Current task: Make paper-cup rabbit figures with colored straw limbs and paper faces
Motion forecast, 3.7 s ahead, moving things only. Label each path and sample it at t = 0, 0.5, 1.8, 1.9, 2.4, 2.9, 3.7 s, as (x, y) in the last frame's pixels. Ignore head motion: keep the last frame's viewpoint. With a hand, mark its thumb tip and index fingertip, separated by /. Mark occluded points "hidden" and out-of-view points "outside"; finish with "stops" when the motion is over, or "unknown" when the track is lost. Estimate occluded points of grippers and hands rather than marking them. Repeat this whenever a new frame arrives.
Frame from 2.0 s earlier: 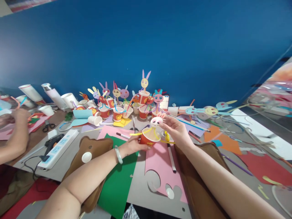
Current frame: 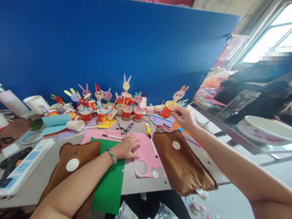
red cup rabbit with white face and yellow straw arms: (169, 108) (143, 117) stops
large purple paper sheet: (162, 121) (162, 121) (159, 117) (159, 115) (164, 112) (174, 107) (135, 153)
left hand: (140, 158)/(138, 150) (138, 156)/(137, 149) (139, 155)/(138, 150) (138, 155)/(138, 150) (138, 155)/(138, 150) (138, 155)/(138, 150) (141, 141)/(140, 143)
right hand: (172, 112)/(172, 113) (145, 121)/(143, 122) (161, 118)/(161, 112) (163, 116)/(163, 111) (167, 113)/(167, 112) (178, 102)/(179, 103) (152, 158)/(141, 155)

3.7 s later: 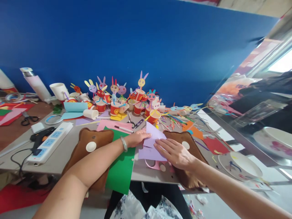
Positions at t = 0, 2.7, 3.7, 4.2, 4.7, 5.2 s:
large purple paper sheet: (153, 143) (80, 125) (82, 124) (80, 125) (81, 124) (85, 123)
left hand: (155, 135)/(152, 138) (81, 118)/(79, 113) (76, 134)/(83, 126) (76, 122)/(74, 118) (72, 125)/(73, 123) (78, 121)/(75, 119)
right hand: (164, 152)/(153, 148) (169, 148)/(169, 150) unknown

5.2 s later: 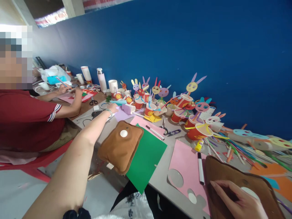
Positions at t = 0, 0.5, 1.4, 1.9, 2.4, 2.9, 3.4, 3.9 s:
small purple paper piece: hidden hidden hidden hidden hidden (124, 111) (139, 102) (183, 170)
left hand: (118, 111)/(117, 109) (116, 105)/(116, 102) (120, 108)/(122, 107) (144, 130)/(146, 131) (130, 111)/(133, 108) (123, 110)/(124, 110) (131, 103)/(134, 102) (177, 162)/(184, 166)
right hand: (214, 185)/(213, 187) (212, 183)/(211, 185) (208, 190)/(207, 192) (193, 202)/(191, 202) (191, 207)/(186, 199) (193, 207)/(189, 201) (194, 207)/(188, 199) (196, 214)/(187, 202)

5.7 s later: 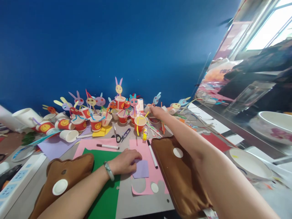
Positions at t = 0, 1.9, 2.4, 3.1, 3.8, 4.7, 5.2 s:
white cup rabbit with yellow face and orange straw arms: (171, 110) (168, 109) (139, 144) (141, 147) stops
white cup rabbit with blue face and yellow ear: (178, 105) (178, 105) (178, 105) (178, 105) (178, 105) (175, 100) (173, 97)
left hand: (134, 164)/(141, 161) (134, 164)/(141, 161) (147, 163)/(142, 145) (144, 158)/(143, 148) (144, 157)/(144, 147) (145, 158)/(144, 146) (145, 159)/(143, 149)
right hand: (149, 114)/(150, 111) (164, 106)/(165, 108) (140, 156)/(142, 157) (155, 113)/(156, 110) (158, 120)/(160, 117) unknown

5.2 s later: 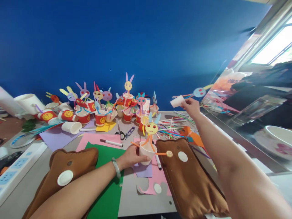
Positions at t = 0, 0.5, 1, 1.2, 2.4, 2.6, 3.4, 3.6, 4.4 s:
white cup rabbit with yellow face and orange straw arms: (148, 148) (148, 148) (148, 148) (147, 148) (147, 148) (144, 144) (143, 142) (143, 141) (172, 106)
white cup rabbit with blue face and yellow ear: (182, 100) (161, 109) (160, 109) (161, 110) (166, 107) (173, 111) (146, 162) (143, 167) (150, 151)
left hand: (152, 159)/(149, 149) (152, 159)/(151, 148) (151, 159)/(150, 147) (151, 159)/(151, 147) (151, 159)/(152, 149) (149, 155)/(151, 147) (145, 151)/(150, 139) (146, 152)/(150, 138) (152, 166)/(150, 145)
right hand: (180, 103)/(180, 102) (165, 110)/(161, 109) (164, 110)/(163, 109) (165, 109)/(166, 109) (169, 100)/(169, 100) (179, 103)/(177, 104) (160, 135)/(158, 136) (154, 148)/(152, 134) (171, 111)/(175, 111)

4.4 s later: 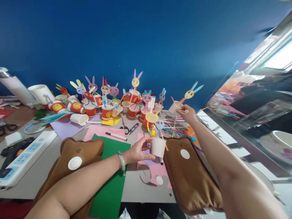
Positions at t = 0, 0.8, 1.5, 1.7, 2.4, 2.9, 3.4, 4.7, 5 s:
white cup rabbit with yellow face and orange straw arms: (178, 105) (177, 108) (172, 109) (173, 109) (182, 111) (172, 108) (172, 110) (167, 107) (167, 107)
right hand: (176, 110)/(181, 110) (176, 110)/(178, 111) (167, 110)/(169, 109) unknown

